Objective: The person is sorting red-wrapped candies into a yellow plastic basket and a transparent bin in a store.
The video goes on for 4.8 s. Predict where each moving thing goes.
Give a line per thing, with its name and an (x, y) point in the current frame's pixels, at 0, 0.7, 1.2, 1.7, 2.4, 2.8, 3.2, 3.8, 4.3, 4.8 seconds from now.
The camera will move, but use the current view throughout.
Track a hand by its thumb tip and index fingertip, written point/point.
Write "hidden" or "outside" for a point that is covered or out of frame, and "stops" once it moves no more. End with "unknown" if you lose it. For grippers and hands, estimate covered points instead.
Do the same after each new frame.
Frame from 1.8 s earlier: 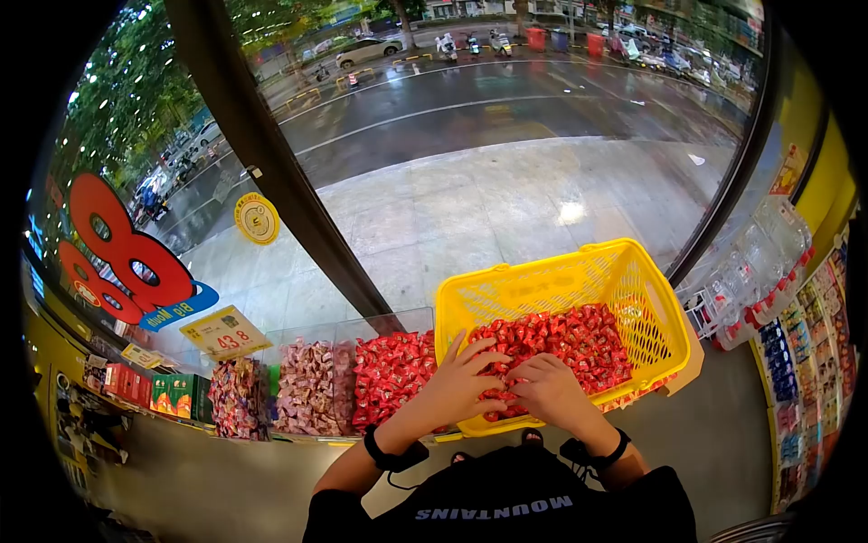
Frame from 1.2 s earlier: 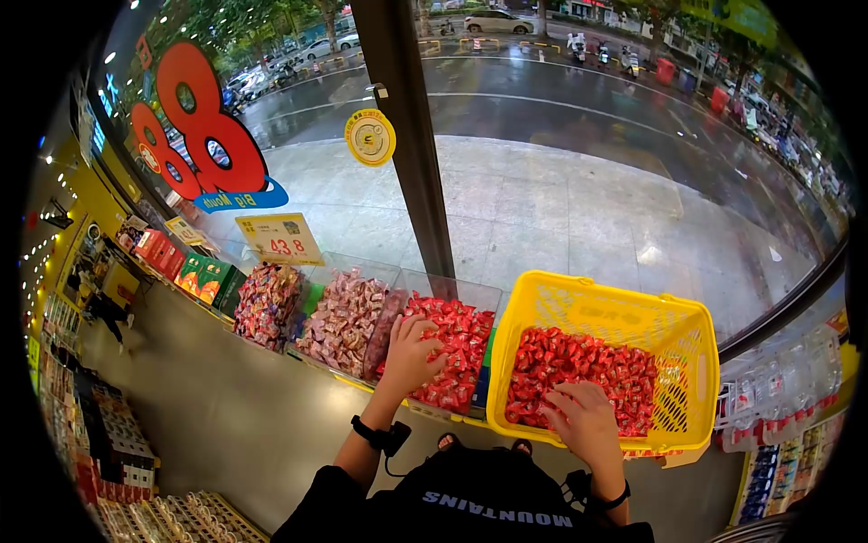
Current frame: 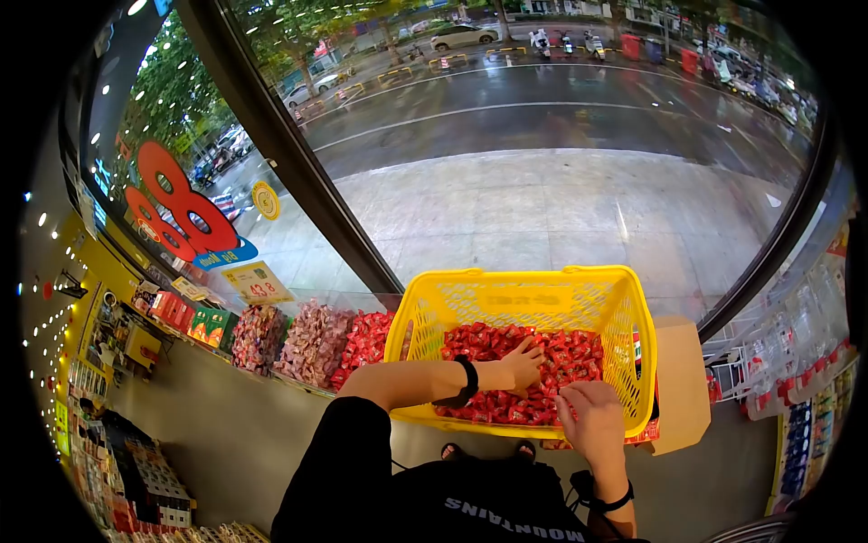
red-wrapped candy: hidden (547, 390) (455, 386) (352, 353) (366, 369) hidden hidden hidden hidden hidden
red-wrapped candy: hidden hidden hidden hidden hidden (458, 351) (432, 365) (427, 385) (376, 364) hidden
left hand: (525, 400)/(530, 380) (536, 404)/(536, 389) (449, 397)/(451, 381) (359, 357)/(353, 354) (373, 371)/(366, 368) (370, 346)/(365, 337) (427, 380)/(427, 359) (419, 394)/(415, 381) (383, 367)/(376, 365) (378, 366)/(372, 358)
right hand: (560, 401)/(565, 395) (545, 403)/(558, 384) (455, 398)/(460, 384) (475, 377)/(481, 360) (494, 364)/(494, 361) (455, 360)/(458, 356) (437, 371)/(436, 362) (431, 396)/(432, 382) (502, 392)/(504, 371) (500, 381)/(502, 374)

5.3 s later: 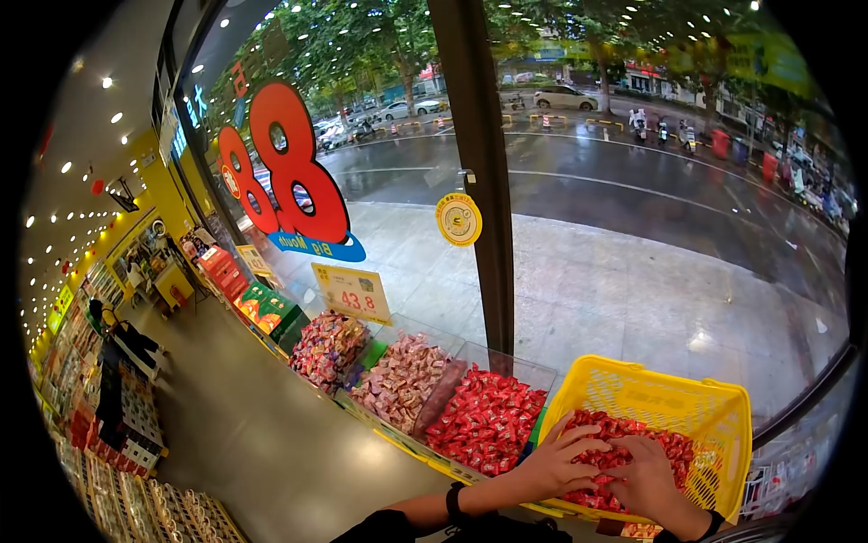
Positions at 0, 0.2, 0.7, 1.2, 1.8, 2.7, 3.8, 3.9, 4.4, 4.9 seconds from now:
red-wrapped candy: (602, 479) (608, 490) (497, 430) hidden hidden hidden hidden hidden hidden hidden
red-wrapped candy: hidden hidden hidden hidden hidden (681, 475) (504, 449) (505, 445) hidden hidden
left hand: (589, 489)/(595, 471) (600, 496)/(609, 479) (500, 438)/(496, 430) (571, 420)/(575, 400) (623, 483)/(629, 470) (672, 491)/(668, 476) (508, 454)/(500, 447) (510, 452)/(501, 443) (510, 453)/(503, 440) (564, 486)/(576, 458)
right hand: (608, 488)/(602, 476) (610, 496)/(610, 486) (649, 484)/(655, 474) (645, 486)/(651, 476) (680, 486)/(686, 477) (665, 478)/(675, 459) (605, 468)/(602, 451) (598, 471)/(595, 453) (598, 468)/(602, 461) (587, 483)/(590, 473)

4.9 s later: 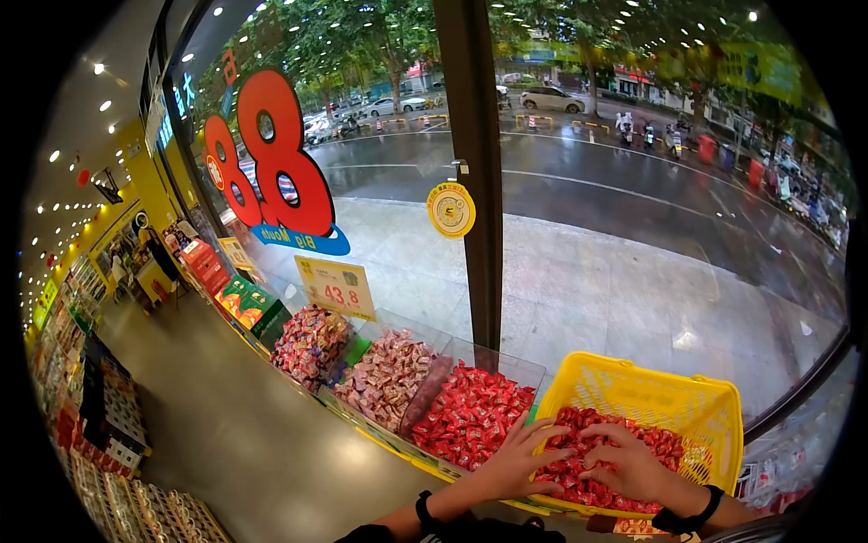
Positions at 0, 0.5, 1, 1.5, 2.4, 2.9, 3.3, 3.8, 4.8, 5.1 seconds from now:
red-wrapped candy: (578, 475) (587, 481) (487, 444) (488, 444) hidden hidden hidden hidden hidden hidden
red-wrapped candy: hidden hidden hidden hidden (594, 485) (589, 489) (494, 424) hidden hidden hidden
left hand: (558, 483)/(570, 455) (572, 485)/(578, 474) (494, 449)/(485, 445) (493, 448)/(485, 441) (585, 491)/(588, 480) (580, 497)/(588, 481) (498, 430)/(492, 422) (599, 433)/(610, 417) (619, 487)/(623, 475) (666, 492)/(672, 477)
right hand: (583, 480)/(586, 469) (592, 494)/(595, 478) (580, 462)/(583, 452) (576, 469)/(585, 464) (591, 497)/(597, 483) (591, 498)/(595, 483) (641, 493)/(647, 486) (683, 489)/(690, 482) (690, 488)/(698, 480) (686, 489)/(703, 471)

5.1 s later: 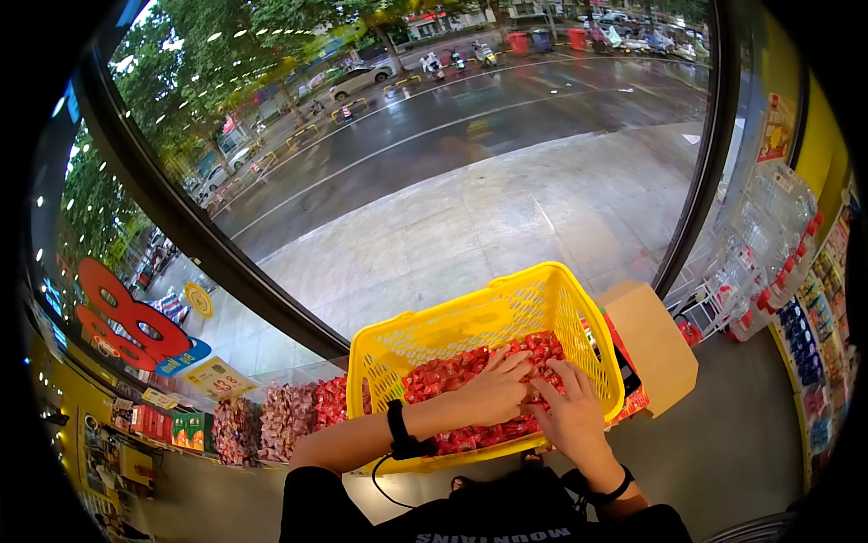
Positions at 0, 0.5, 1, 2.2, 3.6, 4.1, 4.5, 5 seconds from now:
red-wrapped candy: (528, 400) (473, 432) (359, 414) (348, 426) hidden hidden hidden hidden
red-wrapped candy: hidden hidden hidden hidden (378, 443) (364, 457) (338, 430) hidden
left hand: (524, 413)/(526, 393) (469, 442)/(462, 423) (356, 419)/(350, 410) (353, 429)/(346, 422) (333, 423)/(323, 416) (358, 460)/(349, 454) (338, 433)/(333, 425) (381, 390)/(383, 365)
right hand: (534, 407)/(538, 383) (478, 443)/(475, 428) (430, 416)/(427, 396) (479, 403)/(480, 390) (382, 451)/(378, 440) (378, 466)/(368, 451) (421, 460)/(406, 444) (486, 435)/(482, 416)

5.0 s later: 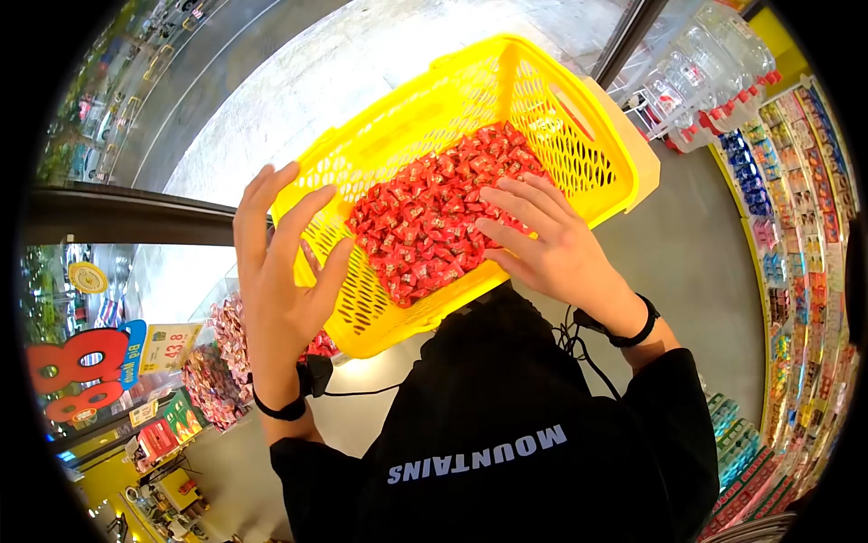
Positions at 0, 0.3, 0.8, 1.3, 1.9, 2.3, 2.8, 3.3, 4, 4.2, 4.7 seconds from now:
red-wrapped candy: hidden hidden hidden (461, 244) (301, 301) (309, 330) hidden hidden hidden hidden hidden
red-wrapped candy: hidden hidden hidden hidden hidden hidden (367, 244) (333, 316) (280, 316) (308, 309) hidden
left hand: (335, 239)/(326, 196) (465, 176)/(463, 152) (444, 206)/(438, 199) (446, 250)/(439, 246) (299, 309)/(286, 307) (314, 330)/(305, 332) (334, 312)/(305, 286) (305, 326)/(269, 299) (289, 318)/(279, 318) (315, 310)/(305, 310) (323, 310)/(311, 308)
right hand: (498, 252)/(489, 227) (522, 219)/(521, 195) (520, 219)/(517, 195) (479, 253)/(478, 231) (376, 264)/(362, 248) (400, 269)/(392, 250) (379, 251)/(373, 243) (342, 323)/(332, 313) (357, 273)/(349, 252) (429, 232)/(423, 215) (451, 228)/(439, 216)

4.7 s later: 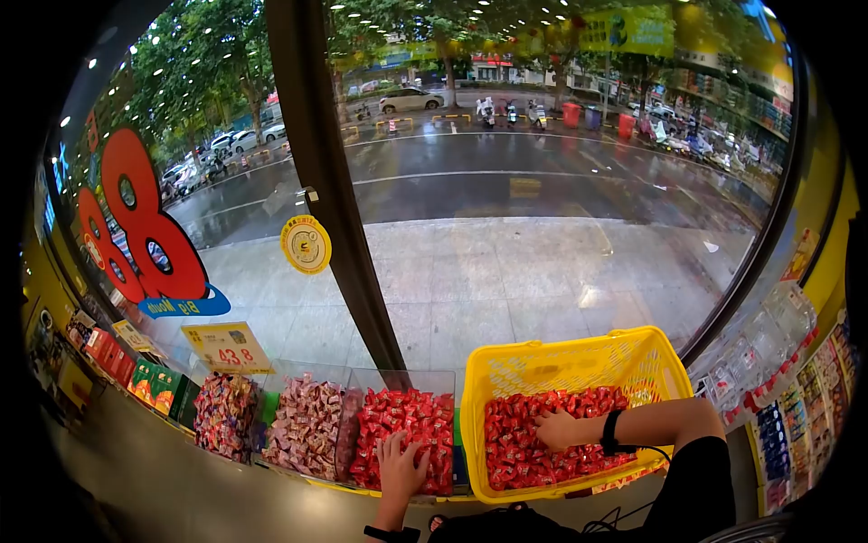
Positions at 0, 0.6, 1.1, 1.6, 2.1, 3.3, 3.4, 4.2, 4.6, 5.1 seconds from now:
red-wrapped candy: hidden (499, 448) (468, 469) (402, 443) hidden hidden hidden hidden hidden hidden
red-wrapped candy: hidden hidden hidden hidden hidden (585, 437) (603, 432) (564, 449) (418, 432) (418, 455)
left hand: (427, 455)/(419, 447) (450, 456)/(441, 434) (467, 475)/(465, 464) (399, 451)/(401, 434) (504, 428)/(536, 420) (579, 449)/(574, 437) (595, 443)/(591, 431) (557, 467)/(554, 453) (420, 437)/(411, 434) (423, 461)/(415, 454)
right hand: (553, 448)/(545, 436) (508, 452)/(502, 451) (479, 482)/(470, 474) (514, 482)/(513, 470) (610, 458)/(611, 448) (634, 436)/(637, 431) (628, 440)/(635, 426) (569, 464)/(566, 455) (551, 436)/(549, 422) (560, 440)/(563, 433)

